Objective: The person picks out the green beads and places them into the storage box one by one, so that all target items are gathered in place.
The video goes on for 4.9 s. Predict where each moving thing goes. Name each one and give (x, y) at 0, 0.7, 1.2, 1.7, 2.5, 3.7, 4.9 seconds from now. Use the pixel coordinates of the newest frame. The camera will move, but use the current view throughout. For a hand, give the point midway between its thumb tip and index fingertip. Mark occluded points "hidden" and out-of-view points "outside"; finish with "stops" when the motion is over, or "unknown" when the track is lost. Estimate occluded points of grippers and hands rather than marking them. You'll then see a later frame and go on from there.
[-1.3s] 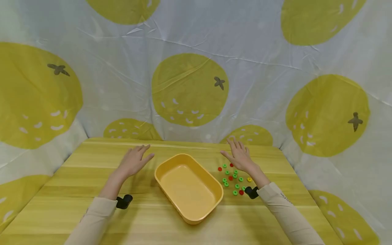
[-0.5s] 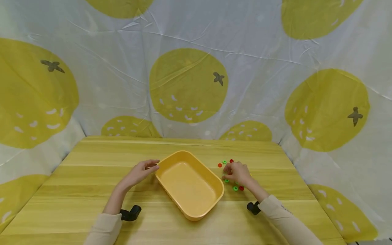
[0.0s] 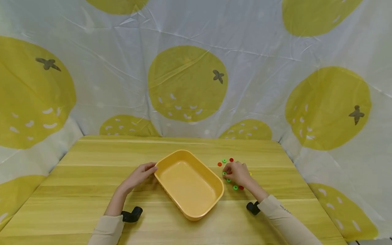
green bead: (224, 174) (207, 155) (175, 161) (170, 174) stops
right hand: (219, 176) (201, 158) (170, 163) (166, 175) (167, 170) (219, 157) (220, 159)

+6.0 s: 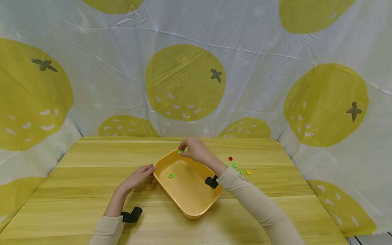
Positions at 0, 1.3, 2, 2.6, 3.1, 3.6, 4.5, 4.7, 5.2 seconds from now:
green bead: (180, 152) (175, 167) stops
green bead: (226, 166) (226, 166) (226, 166) (226, 166) (226, 166) (226, 166) (218, 146) (209, 144) (185, 151)
right hand: (175, 153) (169, 167) (183, 147) (215, 150) (222, 162) (221, 166) (213, 147) (204, 146) (180, 153)

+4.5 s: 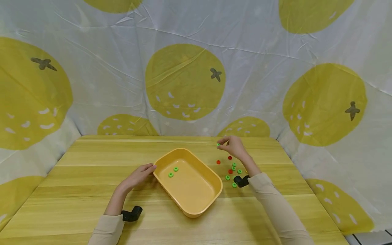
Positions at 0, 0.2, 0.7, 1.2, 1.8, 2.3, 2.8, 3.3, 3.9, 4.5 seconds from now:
green bead: (218, 145) (209, 144) (185, 150) (170, 168) (167, 178) stops
right hand: (213, 146) (204, 145) (179, 152) (164, 170) (163, 181) (163, 182) (164, 172) (177, 154) (206, 148) (227, 160)

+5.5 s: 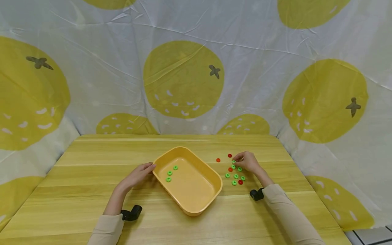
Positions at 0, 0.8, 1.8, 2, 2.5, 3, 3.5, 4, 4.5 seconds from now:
green bead: (234, 162) (234, 149) (191, 143) (183, 146) (174, 160) (175, 172) stops
right hand: (230, 162) (229, 151) (186, 145) (178, 148) (170, 161) (171, 174) (171, 175) (171, 171) (176, 154)

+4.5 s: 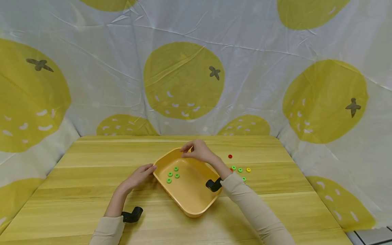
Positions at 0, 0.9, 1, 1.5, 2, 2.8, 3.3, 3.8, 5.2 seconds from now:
green bead: (233, 167) (233, 167) (233, 167) (233, 167) (233, 167) (234, 167) (235, 167) (235, 166) (193, 149)
right hand: (177, 155) (203, 143) (207, 144) (222, 152) (229, 162) (230, 169) (229, 170) (230, 168) (187, 151)

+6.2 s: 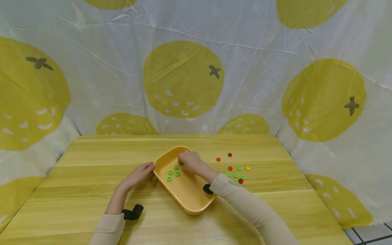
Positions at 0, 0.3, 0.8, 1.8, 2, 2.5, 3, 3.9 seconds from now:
right hand: (180, 164) (180, 165) (181, 168) (177, 160) (180, 155) (193, 148) (215, 150) (235, 164)

